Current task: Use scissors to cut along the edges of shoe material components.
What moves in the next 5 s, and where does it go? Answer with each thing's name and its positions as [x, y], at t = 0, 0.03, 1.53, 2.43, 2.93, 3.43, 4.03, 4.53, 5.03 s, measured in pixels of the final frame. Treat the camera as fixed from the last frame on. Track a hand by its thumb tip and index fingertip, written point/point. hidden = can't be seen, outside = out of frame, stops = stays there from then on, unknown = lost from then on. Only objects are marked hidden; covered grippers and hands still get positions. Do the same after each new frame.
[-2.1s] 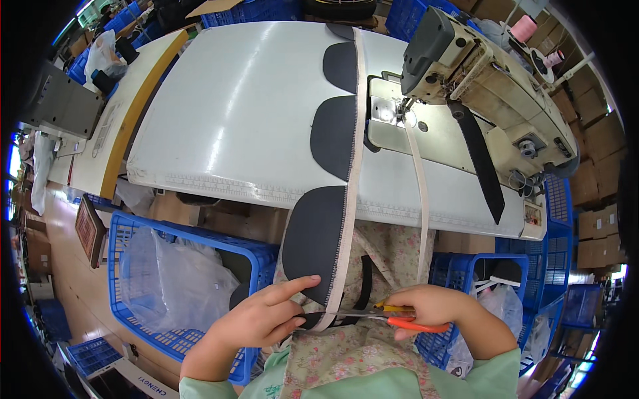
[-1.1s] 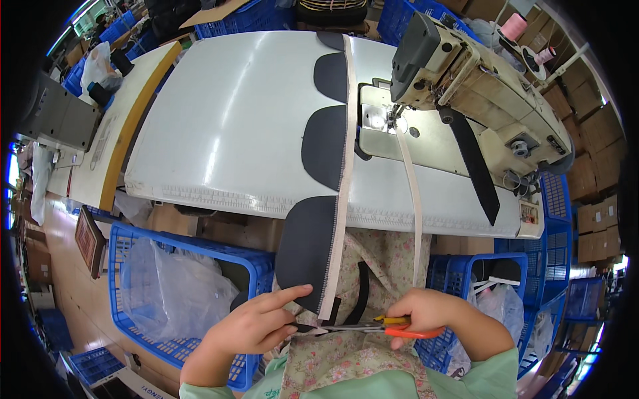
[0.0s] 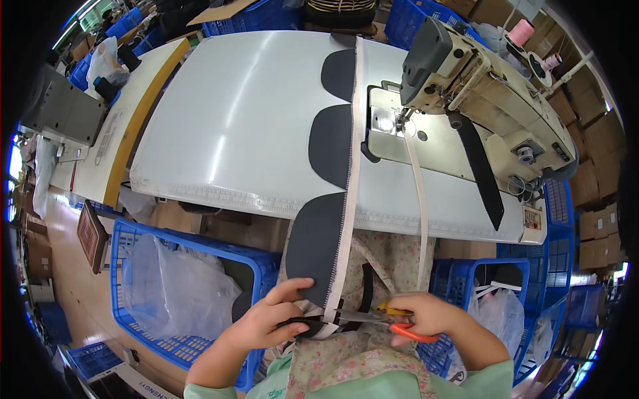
orange and yellow handled scissors: [389, 321] [395, 320] [358, 297] [395, 319] [385, 233] [359, 285] [415, 323] [395, 319] [401, 325]
chain of dark shoe pieces on cream tape: [336, 188] [338, 188] [344, 177] [349, 192] [348, 189] [341, 174] [346, 190] stops
stack of cut dark shoe pieces: [302, 325] [304, 327] [309, 313] [321, 328] [318, 347] [308, 293] [320, 330] stops
left hand: [308, 325]/[299, 317] [308, 327]/[299, 319] [310, 317]/[306, 303] [319, 336]/[310, 325] [314, 359]/[308, 348] [312, 306]/[306, 286] [319, 340]/[313, 325] stops
right hand: [382, 343]/[387, 318] [395, 346]/[397, 318] [337, 314]/[345, 307] [398, 345]/[411, 319] [360, 252]/[372, 244] [336, 297]/[344, 291] [415, 348]/[418, 319] [400, 344]/[414, 319] [403, 342]/[422, 323]

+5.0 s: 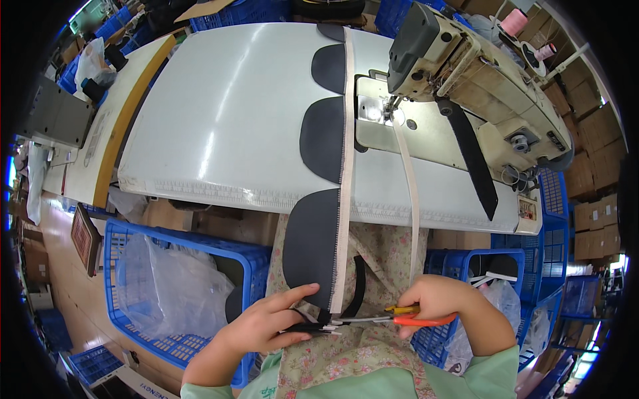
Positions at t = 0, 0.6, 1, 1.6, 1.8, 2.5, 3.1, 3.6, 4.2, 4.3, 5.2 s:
orange and yellow handled scissors: [393, 318] [349, 248] [349, 293] [405, 308] [388, 309] [379, 230] [358, 278] [369, 298] [394, 307] [390, 307] [357, 238]
chain of dark shoe pieces on cream tape: [332, 185] [324, 175] [326, 169] [331, 180] [334, 181] [334, 179] [330, 163] [331, 171] [337, 178] [337, 178] [331, 168]
stack of cut dark shoe pieces: [309, 327] [299, 316] [302, 304] [315, 324] [318, 324] [313, 343] [306, 289] [310, 315] [317, 322] [317, 321] [300, 330]
left hand: [308, 338]/[298, 323] [302, 318]/[287, 303] [309, 316]/[296, 292] [312, 337]/[303, 318] [314, 338]/[303, 319] [311, 358]/[297, 340] [309, 305]/[296, 288] [314, 326]/[301, 303] [317, 332]/[300, 317] [317, 333]/[300, 318] [306, 347]/[290, 326]
right hand: [396, 336]/[415, 316] [330, 265]/[340, 258] [327, 306]/[330, 296] [409, 335]/[413, 306] [395, 335]/[406, 309] [355, 253]/[365, 249] [335, 296]/[337, 290] [352, 317]/[360, 304] [404, 339]/[412, 307] [401, 338]/[411, 307] [333, 253]/[342, 250]

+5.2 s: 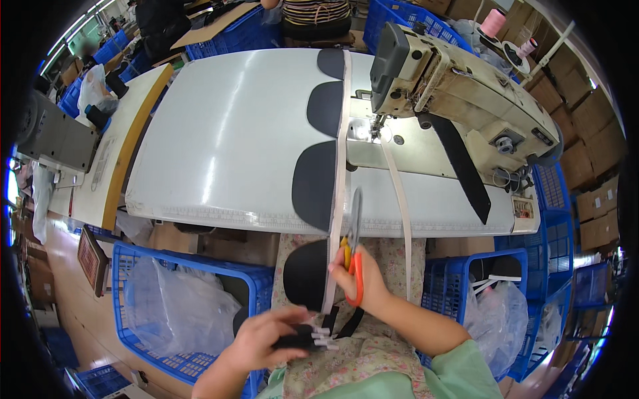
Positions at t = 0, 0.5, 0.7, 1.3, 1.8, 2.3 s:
orange and yellow handled scissors: [352, 251] [357, 304] [358, 317] [399, 314] [391, 319] [415, 309]
chain of dark shoe pieces on cream tape: [324, 188] [329, 181] [329, 188] [336, 199] [335, 198] [327, 197]
stack of cut dark shoe pieces: [302, 338] [307, 312] [310, 327] [317, 336] [318, 334] [313, 334]
left hand: [308, 354]/[292, 334] [311, 319]/[299, 299] [317, 340]/[304, 319] [320, 348]/[306, 328] [319, 350]/[308, 328] [317, 348]/[301, 329]
right hand: [331, 267]/[340, 263] [335, 318]/[336, 312] [336, 333]/[339, 326] [408, 343]/[410, 314] [399, 345]/[403, 318] [419, 331]/[425, 311]

